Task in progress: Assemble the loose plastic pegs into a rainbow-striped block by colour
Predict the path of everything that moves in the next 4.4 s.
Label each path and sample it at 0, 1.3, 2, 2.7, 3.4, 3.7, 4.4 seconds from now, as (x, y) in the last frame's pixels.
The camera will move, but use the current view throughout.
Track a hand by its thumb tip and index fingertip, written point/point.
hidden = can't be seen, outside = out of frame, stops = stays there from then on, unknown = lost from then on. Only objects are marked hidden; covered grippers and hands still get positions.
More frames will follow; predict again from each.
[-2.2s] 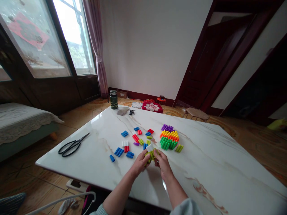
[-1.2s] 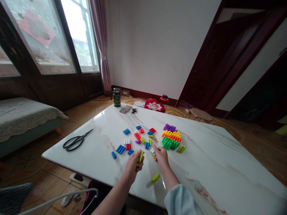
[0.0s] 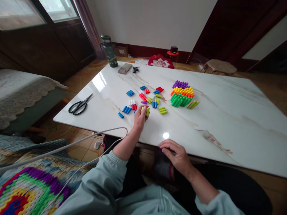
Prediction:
lime green peg cluster: (146, 112) (151, 109) (153, 112) (144, 110) (150, 109) (150, 111) (151, 117)
long red peg piece: (143, 97) (143, 97) (143, 97) (143, 97) (151, 104) (153, 105) (155, 108)
small lime green peg piece: (149, 100) (149, 100) (149, 100) (148, 100) (160, 105) (160, 106) (174, 102)
left hand: (147, 106)/(148, 107) (154, 110)/(151, 105) (155, 112)/(155, 109) (145, 111)/(146, 104) (151, 108)/(149, 105) (150, 107)/(148, 102) (154, 109)/(154, 110)
right hand: (164, 149)/(161, 149) (178, 141)/(175, 137) (157, 113)/(158, 108) (151, 100)/(147, 98) (162, 105)/(161, 103) (164, 104)/(161, 105) (175, 101)/(174, 102)

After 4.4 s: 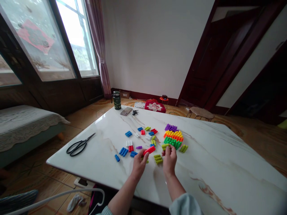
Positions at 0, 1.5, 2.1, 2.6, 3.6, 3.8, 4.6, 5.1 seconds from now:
lime green peg cluster: (146, 161) (148, 153) (162, 158) (184, 155) (180, 147) (184, 147) (184, 147) (187, 148)
long red peg piece: (150, 150) (143, 143) stops
left hand: (149, 153)/(149, 153) (140, 151)/(142, 148) (153, 160)/(153, 158) stops
right hand: (166, 146)/(166, 146) (144, 153)/(142, 149) (155, 157)/(155, 155) (181, 155)/(180, 152) (176, 150)/(177, 148) (178, 150)/(179, 150) (188, 155)/(188, 156) (183, 152)/(188, 146)

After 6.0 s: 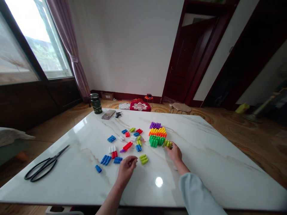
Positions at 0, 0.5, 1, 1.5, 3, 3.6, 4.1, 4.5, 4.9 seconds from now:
lime green peg piece: (132, 130) (132, 130) (132, 130) (132, 130) (138, 152) (151, 153) (154, 154) (149, 157) (148, 157)
left hand: (137, 159)/(137, 160) (137, 159)/(137, 159) (137, 159)/(137, 159) (135, 161)/(138, 160) (138, 155)/(136, 151) (139, 156)/(138, 151) (145, 163)/(148, 157) (146, 164)/(145, 160) (143, 161)/(141, 154)
right hand: (166, 146)/(168, 143) (164, 149)/(166, 143) (165, 149)/(167, 144) (153, 157)/(154, 154) (152, 155)/(150, 156) (152, 156)/(153, 154) (156, 155)/(154, 158) (152, 155)/(152, 154) (151, 155)/(151, 152)

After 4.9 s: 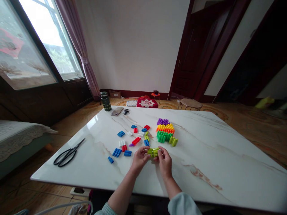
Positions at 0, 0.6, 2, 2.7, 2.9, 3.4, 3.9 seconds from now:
lime green three-peg piece: (151, 153) (150, 149) (155, 150) (152, 151) (153, 150) (157, 149) (157, 149)
lime green two-peg piece: (147, 138) (147, 138) hidden (141, 145) (141, 149) (146, 154) (136, 147)
blue two-peg piece: (147, 143) (147, 143) hidden (147, 145) (147, 148) (150, 156) (150, 157)
right hand: (159, 150)/(158, 147) (158, 150)/(160, 146) (156, 152)/(158, 147) (155, 151)/(155, 147) (155, 152)/(156, 146) (150, 156)/(146, 148) (148, 157)/(147, 152)

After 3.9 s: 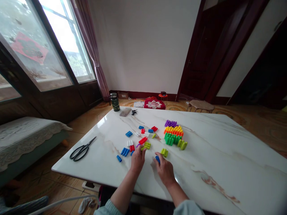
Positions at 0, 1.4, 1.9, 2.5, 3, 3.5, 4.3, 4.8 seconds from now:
lime green two-peg piece: (144, 148) (152, 150) (154, 156) (155, 155) (178, 153) (177, 148) (177, 147) (177, 144)
blue two-peg piece: (158, 159) (156, 142) stops
left hand: (144, 149)/(145, 147) (147, 150)/(153, 141) (149, 154)/(151, 153) (153, 153)/(153, 152) (158, 159)/(162, 158) (154, 157)/(158, 149) (154, 156)/(159, 154) (154, 156)/(158, 154)
right hand: (156, 158)/(155, 153) (156, 160)/(151, 151) (157, 158)/(156, 157) (157, 156)/(156, 152) (177, 154)/(176, 152) (180, 150)/(180, 147) (177, 153)/(176, 149) (175, 153)/(175, 148)

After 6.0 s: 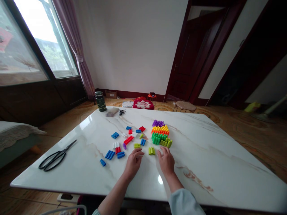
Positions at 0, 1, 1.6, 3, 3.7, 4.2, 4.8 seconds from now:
lime green three-peg piece: (152, 151) (162, 147) (162, 145) stops
red and white peg piece: (117, 148) (117, 148) (117, 148) (117, 148) (117, 148) (122, 147) (123, 143)
left hand: (140, 156)/(145, 155) (140, 156)/(144, 155) (140, 156)/(144, 155) (138, 155)/(143, 153) (126, 154)/(115, 143) (124, 149)/(124, 143) (122, 146)/(123, 145)
right hand: (158, 150)/(159, 147) (162, 148)/(164, 147) (162, 148)/(161, 146) (143, 153)/(143, 146) (142, 156)/(142, 151) stops

